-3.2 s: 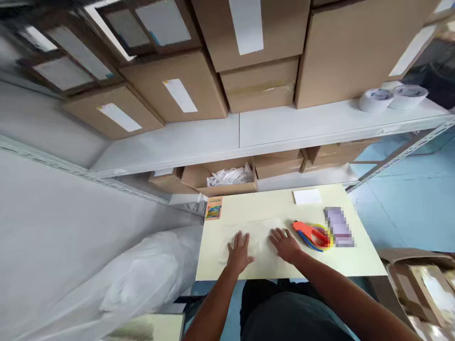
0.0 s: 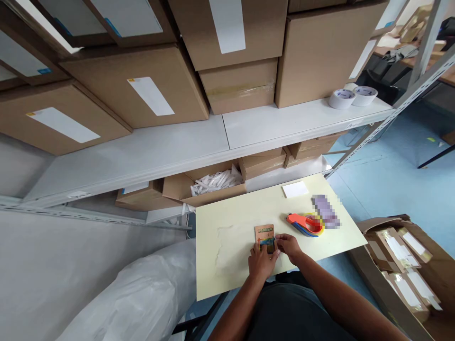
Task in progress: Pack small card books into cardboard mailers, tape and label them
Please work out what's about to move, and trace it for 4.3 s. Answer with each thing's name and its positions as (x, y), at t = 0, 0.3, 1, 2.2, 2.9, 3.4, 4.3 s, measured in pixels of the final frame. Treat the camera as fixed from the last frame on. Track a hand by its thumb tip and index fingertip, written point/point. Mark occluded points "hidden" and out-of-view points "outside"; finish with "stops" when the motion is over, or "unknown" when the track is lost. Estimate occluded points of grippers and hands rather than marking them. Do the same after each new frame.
small orange card book: (265, 239) (264, 239) (256, 240) (245, 249) (246, 244) (243, 245) (221, 249)
translucent white foam wrapping sheet: (246, 246) (246, 247) (241, 245) (239, 250) (241, 245) (242, 247) (220, 254)
left hand: (277, 253)/(268, 249) (274, 254)/(268, 253) (256, 251)/(257, 247) (238, 254)/(239, 252) (245, 244)/(241, 231) (240, 245)/(236, 231) (219, 256)/(214, 246)
right hand: (276, 240)/(276, 239) (272, 242)/(274, 238) (266, 241)/(267, 242) (245, 232)/(239, 226) (248, 232)/(246, 220) unknown

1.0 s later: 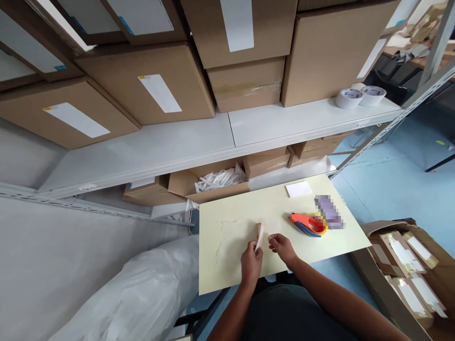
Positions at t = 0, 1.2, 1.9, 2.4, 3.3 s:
small orange card book: (258, 237) (246, 245) (248, 241) (245, 242) (223, 245)
translucent white foam wrapping sheet: (243, 242) (237, 246) (240, 241) (242, 243) (220, 249)
left hand: (258, 248)/(259, 245) (240, 251)/(241, 248) (247, 241)/(244, 228) (242, 242)/(238, 228) (221, 252)/(216, 242)
right hand: (268, 239)/(269, 240) (248, 230)/(241, 224) (251, 229)/(248, 218) unknown

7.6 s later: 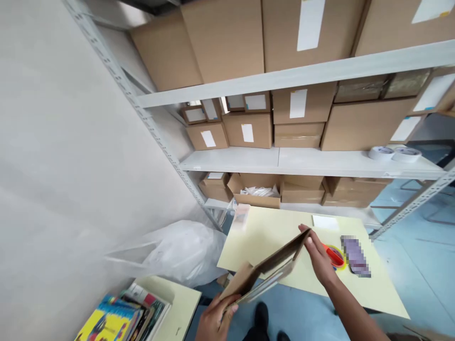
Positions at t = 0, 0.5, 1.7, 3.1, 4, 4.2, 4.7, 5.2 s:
cardboard mailer box with white labels: (267, 269) (269, 240) (267, 229) (270, 237) (262, 236) (258, 235) (258, 235) (262, 239)
orange and blue tape dispenser: (333, 257) (333, 257) (333, 257) (325, 253) (282, 231) (281, 233) (279, 236) (268, 232)
left hand: (234, 304)/(240, 298) (243, 253)/(254, 250) (253, 226)/(255, 222) (255, 227)/(254, 224) (253, 228)/(252, 222) (252, 225)/(258, 226) (255, 219)/(259, 227) (246, 224)/(251, 228)
right hand: (307, 236)/(301, 227) (281, 226)/(283, 224) (285, 222)/(288, 219) (314, 249)/(319, 247) (277, 227)/(279, 229) (274, 227)/(278, 230) (273, 231)/(275, 232) (262, 226)/(266, 228)

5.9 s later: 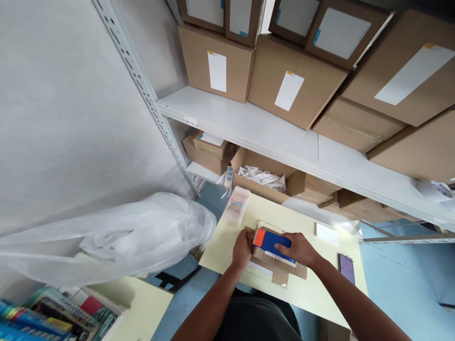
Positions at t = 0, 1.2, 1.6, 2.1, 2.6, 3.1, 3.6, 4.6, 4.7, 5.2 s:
cardboard mailer box with white labels: (273, 258) (281, 254) (281, 253) (291, 254) (294, 255) (291, 256) (296, 258) (286, 245) (286, 244) (289, 235)
orange and blue tape dispenser: (274, 244) (311, 263) (313, 263) (325, 274) (327, 279) (318, 270) (319, 263) stops
left hand: (253, 238)/(253, 233) (267, 253)/(271, 225) (278, 270)/(286, 234) (282, 274)/(297, 248) (291, 271)/(310, 259) (287, 275)/(303, 261) (300, 279)/(314, 259) (258, 253)/(252, 239) (259, 246)/(252, 237) (263, 245)/(260, 233)
right hand: (276, 244)/(279, 246) (316, 265)/(319, 267) (322, 270)/(325, 270) (331, 277)/(334, 280) (334, 280)/(334, 281) (321, 271)/(318, 269) (322, 273)/(320, 259) (302, 276)/(302, 260) (304, 270)/(303, 259) (313, 262)/(310, 254)

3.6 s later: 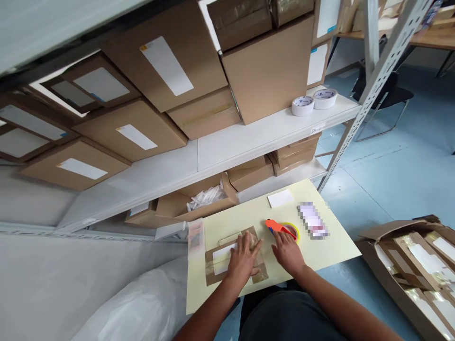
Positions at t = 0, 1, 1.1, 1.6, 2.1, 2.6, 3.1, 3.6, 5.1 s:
small orange card book: (196, 236) (196, 236) (196, 236) (196, 236) (196, 236) (195, 232) (182, 240) (222, 234) (229, 244)
translucent white foam wrapping sheet: (196, 238) (196, 238) (196, 238) (196, 238) (196, 238) (195, 232) (182, 242) (222, 234) (229, 244)
cardboard mailer box with white labels: (235, 258) (234, 248) (234, 247) (227, 240) (229, 246) (229, 246) (229, 246) (238, 249) (233, 243)
left hand: (254, 269)/(260, 241) (218, 273)/(215, 262) (214, 267)/(215, 259) (214, 264)/(215, 253) (202, 261)/(206, 249) (203, 236)/(191, 238) (182, 242)/(183, 244) (209, 252)/(211, 240) (213, 263)/(212, 252)
right hand: (273, 247)/(270, 234) (254, 265)/(257, 247) (254, 259)/(260, 245) (254, 247)/(254, 240) unknown

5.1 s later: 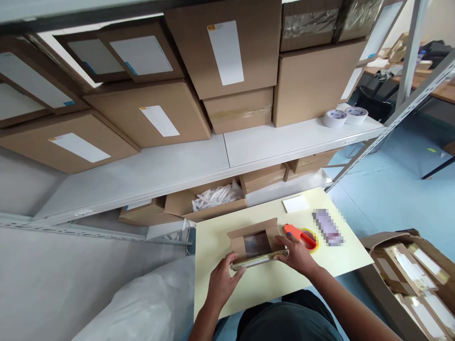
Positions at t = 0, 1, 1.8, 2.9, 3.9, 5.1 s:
cardboard mailer box with white labels: (257, 245) (258, 247) (257, 247) (253, 256) (257, 251) (260, 245)
orange and blue tape dispenser: (301, 237) (299, 237) (274, 236) (256, 247) (252, 244) (304, 234)
left hand: (242, 266)/(237, 254) (235, 248)/(235, 244) (235, 249)/(232, 241) (222, 256)/(229, 257) (245, 259)/(239, 238) (262, 262)/(262, 234)
right hand: (276, 256)/(274, 239) (291, 244)/(290, 231) (274, 241)/(280, 240) (247, 252)/(255, 250) (242, 250)/(253, 247) (306, 235)/(312, 233)

